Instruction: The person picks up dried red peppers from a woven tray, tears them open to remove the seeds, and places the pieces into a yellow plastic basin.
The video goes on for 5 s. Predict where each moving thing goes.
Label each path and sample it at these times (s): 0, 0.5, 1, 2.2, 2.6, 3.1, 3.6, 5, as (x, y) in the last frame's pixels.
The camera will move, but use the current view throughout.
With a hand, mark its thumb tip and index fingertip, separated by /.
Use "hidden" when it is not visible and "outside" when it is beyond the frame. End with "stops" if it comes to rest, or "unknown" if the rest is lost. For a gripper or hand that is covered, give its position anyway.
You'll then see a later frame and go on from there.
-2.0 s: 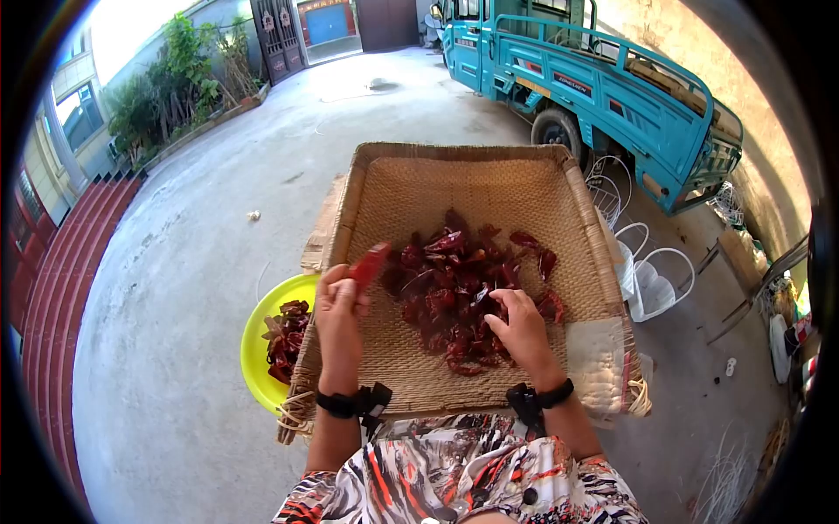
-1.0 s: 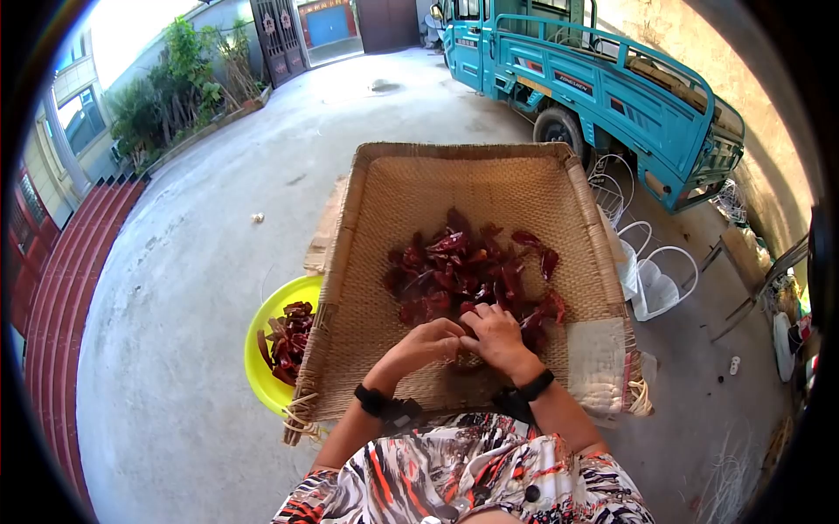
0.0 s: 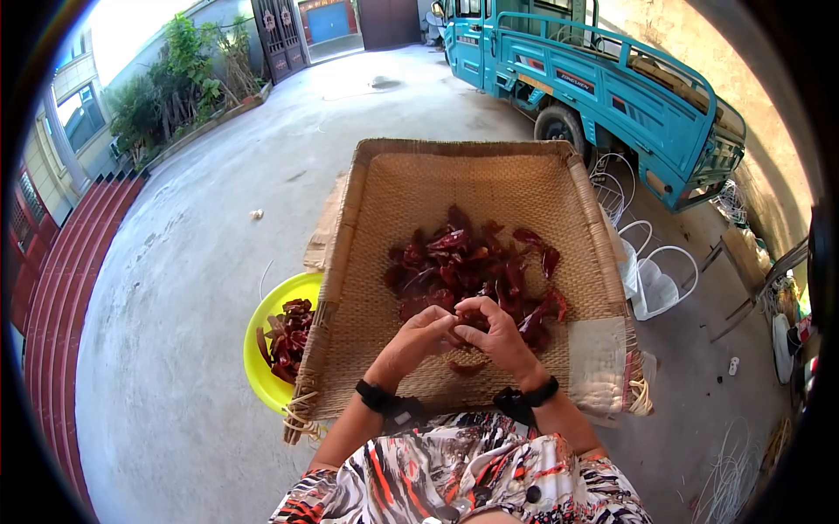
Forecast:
dried red pepper: (468, 324) (462, 323) (464, 329) (321, 281) hidden hidden hidden hidden
left hand: (448, 317)/(454, 320) (449, 323)/(447, 321) (459, 332)/(460, 324) (327, 280)/(326, 275) (301, 309)/(284, 295) (497, 347)/(489, 316) (503, 344)/(505, 325) (437, 330)/(433, 318)
right hand: (458, 331)/(461, 306) (458, 325)/(457, 312) (458, 326)/(462, 327) (481, 312)/(478, 310) (477, 314)/(474, 312) (505, 304)/(485, 290) (504, 306)/(482, 288) (463, 359)/(462, 334)

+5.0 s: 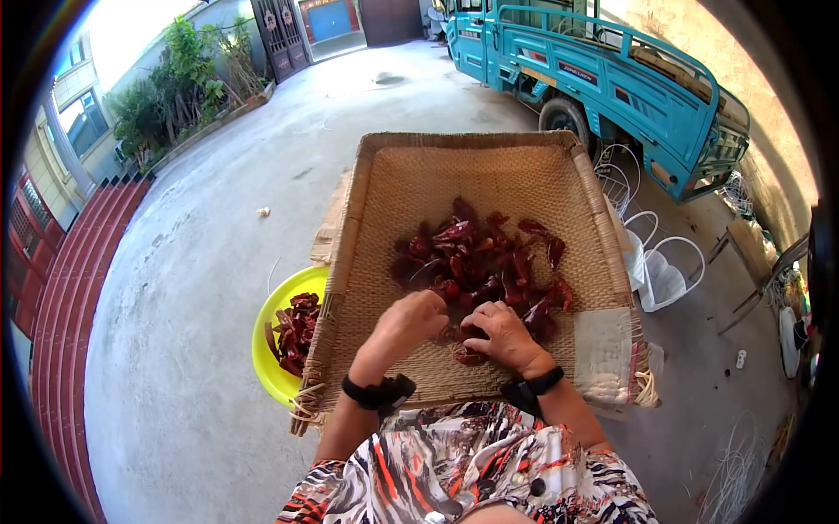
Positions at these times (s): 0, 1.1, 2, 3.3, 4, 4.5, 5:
dried red pepper: (469, 333) (476, 321) (382, 279) hidden hidden hidden hidden
left hand: (442, 320)/(438, 308) (475, 317)/(473, 313) (390, 283)/(387, 279) (471, 312)/(469, 299) (460, 306)/(466, 304) (459, 302)/(468, 299) (463, 300)/(467, 296)
right hand: (469, 349)/(467, 325) (473, 321)/(470, 307) (479, 327)/(473, 308) (482, 317)/(479, 304) (479, 312)/(478, 301) (475, 317)/(476, 304) (480, 312)/(483, 296)

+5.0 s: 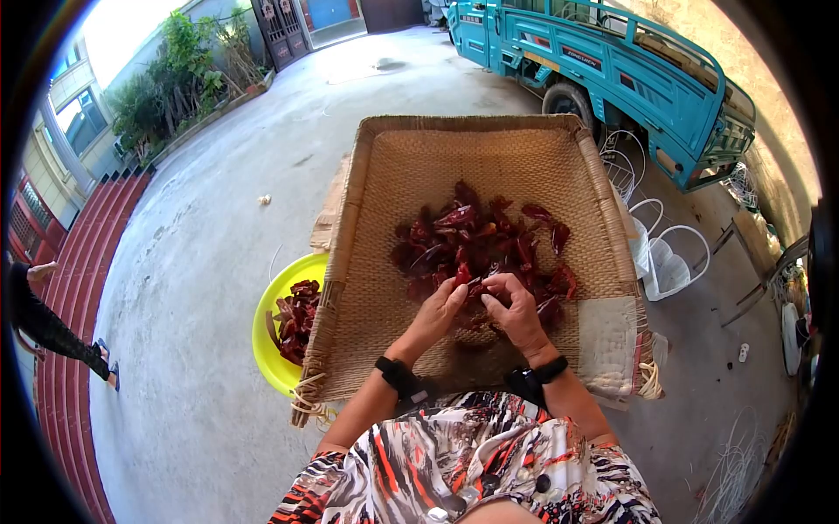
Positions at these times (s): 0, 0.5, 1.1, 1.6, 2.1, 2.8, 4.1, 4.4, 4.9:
dried red pepper: (468, 283) (470, 296) (250, 282) hidden hidden hidden hidden hidden hidden
dried red pepper: hidden hidden hidden (481, 313) (468, 300) (475, 302) (489, 281) (490, 284) (389, 265)
left hand: (465, 287)/(470, 282) (464, 289)/(468, 304) (248, 290)/(258, 285) (437, 289)/(440, 280) (467, 312)/(468, 301) (466, 303)/(464, 294) (480, 299)/(479, 275) (484, 293)/(486, 277) (398, 268)/(394, 256)
right hand: (483, 299)/(486, 283) (476, 303)/(478, 295) (492, 297)/(498, 281) (475, 318)/(480, 308) (482, 302)/(482, 295) (470, 311)/(470, 300) (502, 282)/(499, 275) (508, 279)/(501, 274) (512, 277)/(507, 268)

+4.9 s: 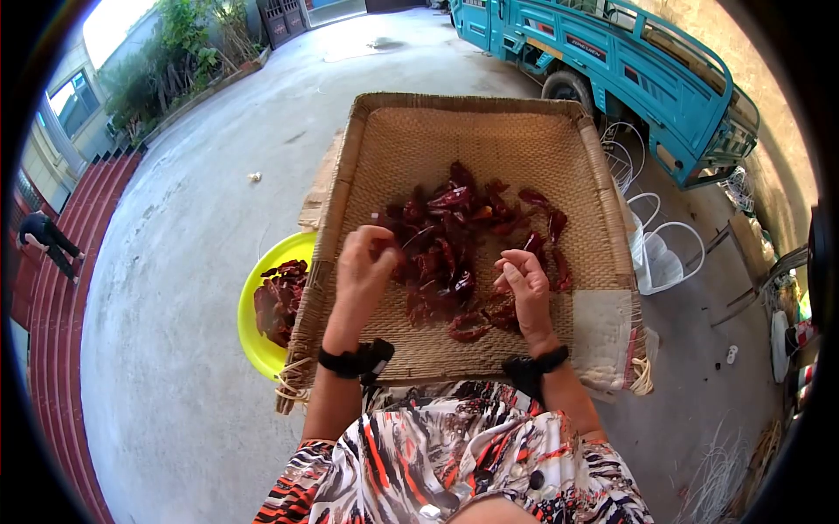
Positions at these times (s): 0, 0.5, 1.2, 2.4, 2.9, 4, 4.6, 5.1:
pile of dried red peppers: (468, 249) (468, 249) (465, 244) (472, 294) (464, 298) stops
dried red pepper: hidden hidden hidden hidden hidden (507, 255) (472, 281) (263, 245)
left hand: (389, 250)/(386, 237) (391, 256)/(381, 228) (436, 194)/(415, 182) (445, 250)/(453, 232) (467, 248)/(457, 249) (376, 237)/(378, 228) (454, 281)/(464, 280) (262, 252)/(245, 251)
right hand: (508, 264)/(503, 254) (502, 271)/(505, 255) (480, 183)/(494, 177) (503, 243)/(508, 236) (474, 260)/(474, 245) (507, 259)/(505, 241) (483, 287)/(474, 273) (503, 265)/(503, 243)

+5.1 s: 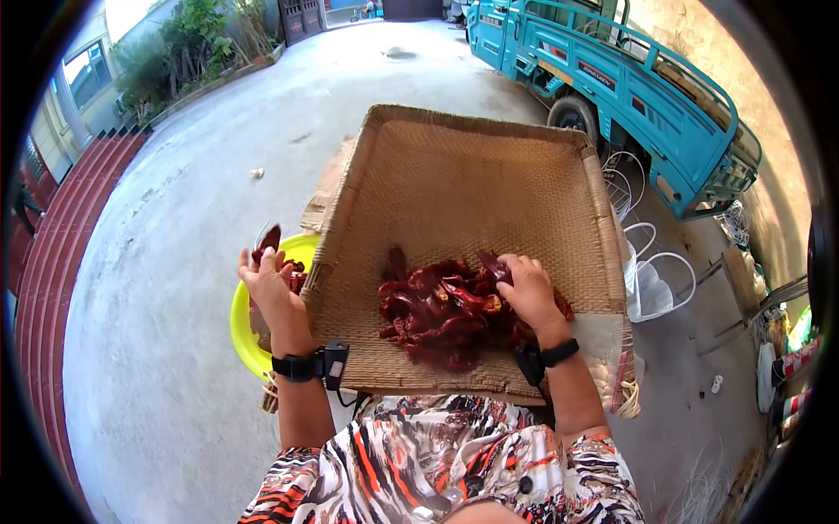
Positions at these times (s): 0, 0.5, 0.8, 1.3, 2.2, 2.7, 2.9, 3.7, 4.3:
dried red pepper: (496, 269) (459, 260) (439, 268) (260, 258) hidden hidden hidden hidden hidden
dried red pepper: hidden hidden hidden (460, 293) (248, 297) stops
dried red pepper: hidden hidden hidden hidden hidden hidden hidden (473, 296) (265, 247)
left hand: (266, 250)/(248, 247) (449, 284)/(450, 284) (445, 281)/(443, 284) (253, 259)/(269, 253) (431, 273)/(434, 280) (274, 255)/(263, 257) (375, 255)/(370, 233) (457, 295)/(465, 289) (265, 249)/(255, 248)
right hand: (501, 283)/(502, 262) (474, 286)/(480, 267) (455, 302)/(461, 284) (477, 304)/(484, 290) (468, 312)/(463, 305) (511, 285)/(505, 276) (502, 289)/(496, 281) (481, 309)/(483, 289) (516, 283)/(525, 263)

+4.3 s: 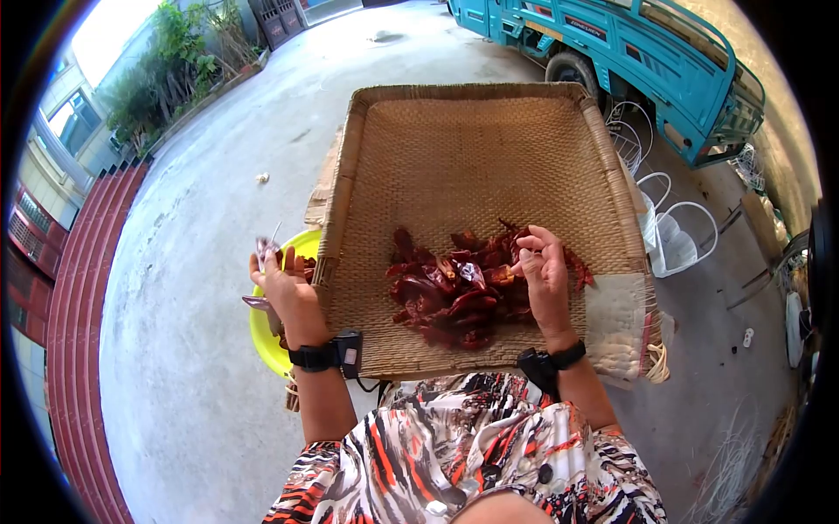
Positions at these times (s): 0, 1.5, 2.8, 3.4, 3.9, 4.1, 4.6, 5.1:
dried red pepper: hidden hidden (488, 263) (481, 294) (300, 236) hidden hidden hidden
dried red pepper: hidden hidden (464, 300) (466, 299) (468, 299) (465, 303) (488, 273) (430, 231)
left hand: (266, 253)/(258, 253) (461, 253)/(463, 254) (295, 239)/(286, 235) (468, 292)/(469, 287) (295, 244)/(286, 244) (317, 249)/(305, 241) (480, 303)/(471, 294) (421, 254)/(423, 253)
right hand: (523, 251)/(530, 228) (497, 271)/(492, 260) (508, 262)/(509, 255) (496, 290)/(491, 284) (482, 305)/(482, 286) (484, 303)/(483, 288) (501, 269)/(497, 265) (513, 258)/(507, 256)

